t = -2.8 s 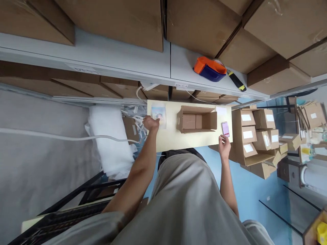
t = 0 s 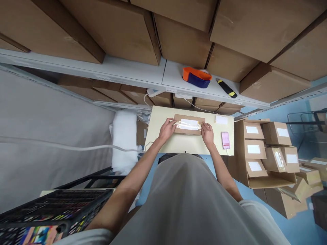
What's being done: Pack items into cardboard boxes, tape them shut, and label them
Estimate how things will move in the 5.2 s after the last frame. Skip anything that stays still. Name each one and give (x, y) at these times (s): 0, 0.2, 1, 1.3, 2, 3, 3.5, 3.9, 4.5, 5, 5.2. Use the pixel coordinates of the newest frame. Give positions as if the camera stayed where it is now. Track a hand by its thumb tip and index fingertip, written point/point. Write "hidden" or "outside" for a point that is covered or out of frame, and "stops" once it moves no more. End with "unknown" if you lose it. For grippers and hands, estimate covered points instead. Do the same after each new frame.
orange and blue tape dispenser: (197, 77) (197, 77) (195, 75) (195, 76) (183, 126) (189, 142) (187, 122) (185, 123) (188, 124) (216, 126) (227, 129)
left hand: (176, 124)/(178, 122) (175, 122)/(178, 122) (188, 90)/(191, 88) (182, 103)/(185, 101) (172, 128)/(172, 120) (166, 127)/(166, 128) (162, 122)/(162, 124) (169, 124)/(170, 125) (174, 122)/(173, 123) (176, 123)/(174, 123) (176, 123)/(174, 123)
right hand: (203, 128)/(200, 125) (200, 129)/(201, 125) (196, 83)/(199, 76) (196, 85)/(200, 79) (180, 134)/(182, 127) (186, 146)/(195, 148) (183, 125)/(197, 125) (183, 125)/(195, 126) (184, 126)/(195, 127) (213, 129)/(221, 129) (225, 130)/(232, 129)

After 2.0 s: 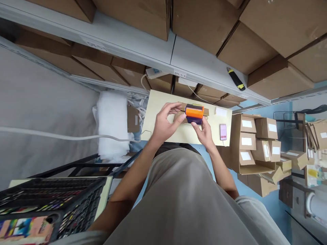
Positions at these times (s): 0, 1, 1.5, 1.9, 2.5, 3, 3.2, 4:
orange and blue tape dispenser: (195, 114) (196, 131) (193, 111) (190, 111) (193, 113) (220, 118) (229, 122) (214, 124)
left hand: (186, 115)/(184, 107) (173, 114)/(171, 115) (164, 109)/(163, 111) (169, 112)/(169, 113) (175, 110)/(174, 111) (177, 111)/(175, 111) stops
right hand: (192, 122)/(191, 116) (194, 135)/(201, 137) (190, 114)/(202, 115) (188, 113)/(199, 116) (189, 114)/(198, 117) (216, 120)/(223, 121) (227, 122)/(232, 122) (208, 125)/(210, 123)

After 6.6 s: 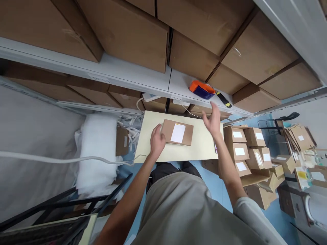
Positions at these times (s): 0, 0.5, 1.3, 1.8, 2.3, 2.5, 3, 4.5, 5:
small cardboard box: (177, 133) (177, 133) (177, 133) (177, 133) (177, 133) (177, 133) (177, 133) (183, 128) (182, 128)
orange and blue tape dispenser: (202, 90) (201, 104) (208, 156) (212, 156) (208, 160) (209, 155) (205, 143) (195, 149) (208, 132)
left hand: (163, 135)/(162, 124) (189, 144)/(188, 138) (207, 163)/(202, 159) (213, 158)/(209, 159) (201, 159)/(200, 160) (188, 159)/(187, 160) (179, 147)/(177, 149) (186, 138)/(175, 132) (186, 137)/(176, 132)
right hand: (201, 113)/(206, 103) (202, 115)/(200, 108) (211, 163)/(208, 158) (215, 162)/(214, 158) (210, 164)/(211, 159) (212, 160)/(213, 155) (206, 147)/(208, 144) (195, 154)/(197, 150) (208, 135)/(209, 131)

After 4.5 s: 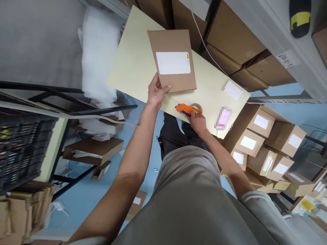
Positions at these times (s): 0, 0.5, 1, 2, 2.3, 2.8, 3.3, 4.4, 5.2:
small cardboard box: (173, 62) (172, 61) (174, 70) (172, 82) (172, 82) (168, 85) (171, 81) (177, 84) (176, 89)
orange and blue tape dispenser: (189, 110) (218, 97) (201, 94) (215, 112) (219, 99) (193, 107) (189, 117) (209, 103) outside
left hand: (175, 83)/(165, 68) (177, 83)/(168, 71) (166, 87)/(159, 67) (180, 82)/(165, 65) (178, 83)/(164, 68) (187, 91)/(177, 72) (192, 99)/(185, 80) (189, 107)/(191, 89) outside
right hand: (185, 116)/(191, 113) (216, 102)/(221, 99) (201, 99)/(203, 96) (213, 118)/(217, 113) (217, 106)/(221, 101) (198, 111)/(194, 106) (190, 125)/(192, 118) (204, 106)/(206, 106) outside

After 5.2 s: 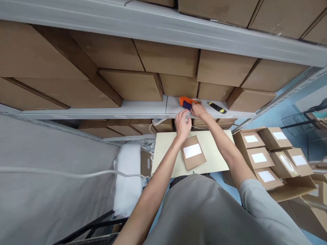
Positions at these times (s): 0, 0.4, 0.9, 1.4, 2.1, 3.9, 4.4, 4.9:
small cardboard box: (193, 152) (193, 152) (191, 151) (191, 150) (203, 147) (200, 145) stops
left hand: (188, 117)/(190, 111) (194, 138)/(195, 132) (204, 159)/(199, 152) (204, 158)/(199, 152) (192, 140)/(191, 145) (192, 154)/(188, 146) (216, 140)/(215, 135) unknown
right hand: (192, 109)/(192, 104) (201, 118)/(202, 111) (206, 162)/(204, 163) (203, 157)/(201, 156) unknown

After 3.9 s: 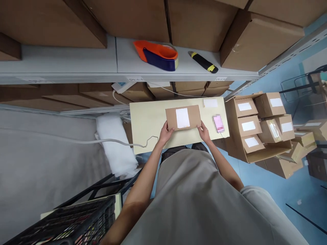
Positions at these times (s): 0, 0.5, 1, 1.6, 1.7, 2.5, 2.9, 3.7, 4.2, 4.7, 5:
white adhesive label: (211, 103) (211, 103) (211, 103) (211, 103) (211, 103) (211, 102) (220, 100) (221, 103) (231, 97) (196, 111) (192, 124)
left hand: (175, 128)/(170, 119) (203, 111)/(203, 105) unknown
right hand: (197, 125)/(198, 120) (218, 108)/(216, 108) (214, 106)/(212, 105) (214, 104)/(213, 106) (214, 104)/(213, 106) (210, 100)/(210, 101) (223, 96)/(222, 99) (227, 101)/(226, 104) (233, 101)/(229, 103) (201, 119)/(199, 117) (198, 123)/(197, 123)

